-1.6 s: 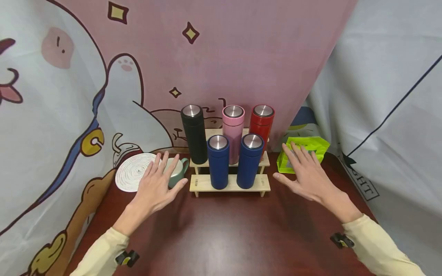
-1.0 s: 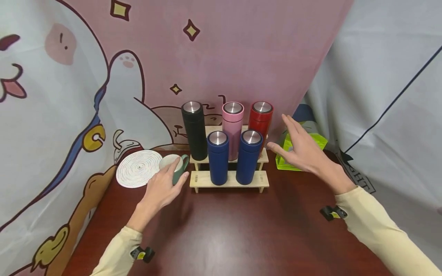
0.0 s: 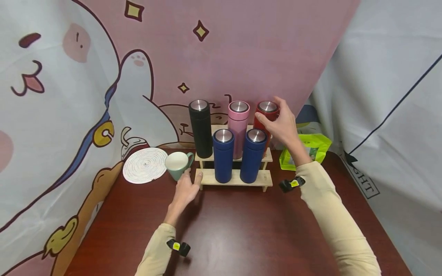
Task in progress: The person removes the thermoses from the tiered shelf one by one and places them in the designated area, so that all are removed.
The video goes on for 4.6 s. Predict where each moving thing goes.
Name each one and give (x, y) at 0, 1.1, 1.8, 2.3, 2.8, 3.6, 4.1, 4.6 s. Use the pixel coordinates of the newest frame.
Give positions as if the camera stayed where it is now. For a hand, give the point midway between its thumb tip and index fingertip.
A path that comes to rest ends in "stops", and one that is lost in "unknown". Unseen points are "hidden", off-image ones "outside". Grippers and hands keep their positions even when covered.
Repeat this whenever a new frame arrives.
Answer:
red thermos: (263, 126) (271, 125) (291, 127) (309, 140) (332, 154) (347, 168) (351, 171) (350, 171)
right hand: (272, 106) (282, 105) (305, 103) (324, 118) (349, 134) (370, 151) (375, 155) (377, 145)

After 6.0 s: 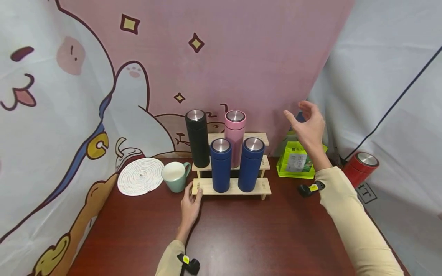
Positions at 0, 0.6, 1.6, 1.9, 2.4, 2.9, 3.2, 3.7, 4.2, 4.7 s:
pink thermos: (235, 137) (235, 137) (234, 138) (234, 138) (237, 136) (249, 132) (257, 130) (270, 132) (282, 130) (293, 140)
right hand: (298, 106) (274, 106) (239, 116) (239, 120) (242, 116) (257, 112) (265, 111) (281, 108) (295, 104) (306, 115)

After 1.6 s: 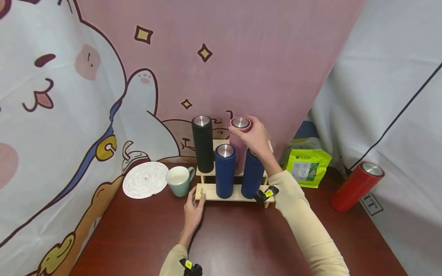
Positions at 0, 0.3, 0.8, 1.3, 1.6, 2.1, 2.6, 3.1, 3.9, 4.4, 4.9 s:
pink thermos: (238, 143) (238, 144) (241, 142) (253, 138) (261, 136) (274, 139) (286, 137) (296, 147) (314, 170) (322, 182) (328, 183)
right hand: (244, 122) (243, 126) (247, 122) (261, 119) (269, 118) (285, 115) (298, 112) (309, 122) (329, 147) (338, 161) (346, 164)

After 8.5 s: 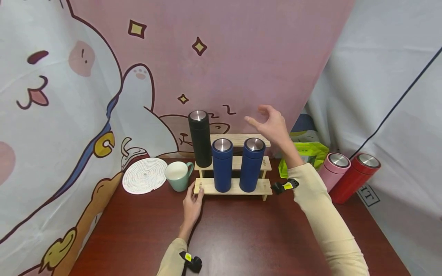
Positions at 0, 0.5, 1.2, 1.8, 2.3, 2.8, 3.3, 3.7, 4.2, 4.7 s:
black thermos: (201, 140) (201, 140) (201, 140) (201, 141) (206, 141) (216, 135) (229, 133) (239, 133) (251, 132) (266, 131)
right hand: (258, 112) (232, 113) (208, 116) (203, 117) (209, 116) (220, 113) (233, 110) (246, 109) (261, 108) (277, 106)

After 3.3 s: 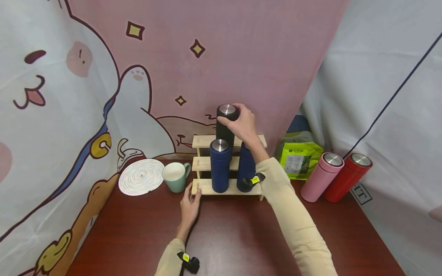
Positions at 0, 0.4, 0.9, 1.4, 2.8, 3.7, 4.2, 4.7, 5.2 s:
black thermos: (226, 133) (236, 134) (248, 132) (262, 132) (290, 154) (290, 173) (292, 175) (293, 175) (295, 167)
right hand: (231, 111) (243, 110) (258, 109) (273, 107) (305, 129) (304, 153) (307, 156) (307, 157) (303, 143)

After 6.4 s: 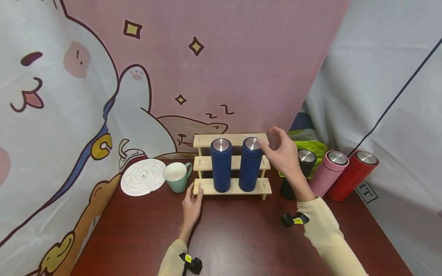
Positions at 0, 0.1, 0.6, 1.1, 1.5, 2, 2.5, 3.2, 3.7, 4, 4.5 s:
dark blue thermos: (250, 165) (250, 165) (250, 166) (250, 166) (251, 165) (262, 167) (275, 172) (291, 182) (306, 191) (317, 193) (337, 199)
right hand: (271, 135) (267, 136) (258, 143) (257, 147) (259, 147) (273, 147) (287, 150) (305, 162) (323, 168) (334, 172) (358, 180)

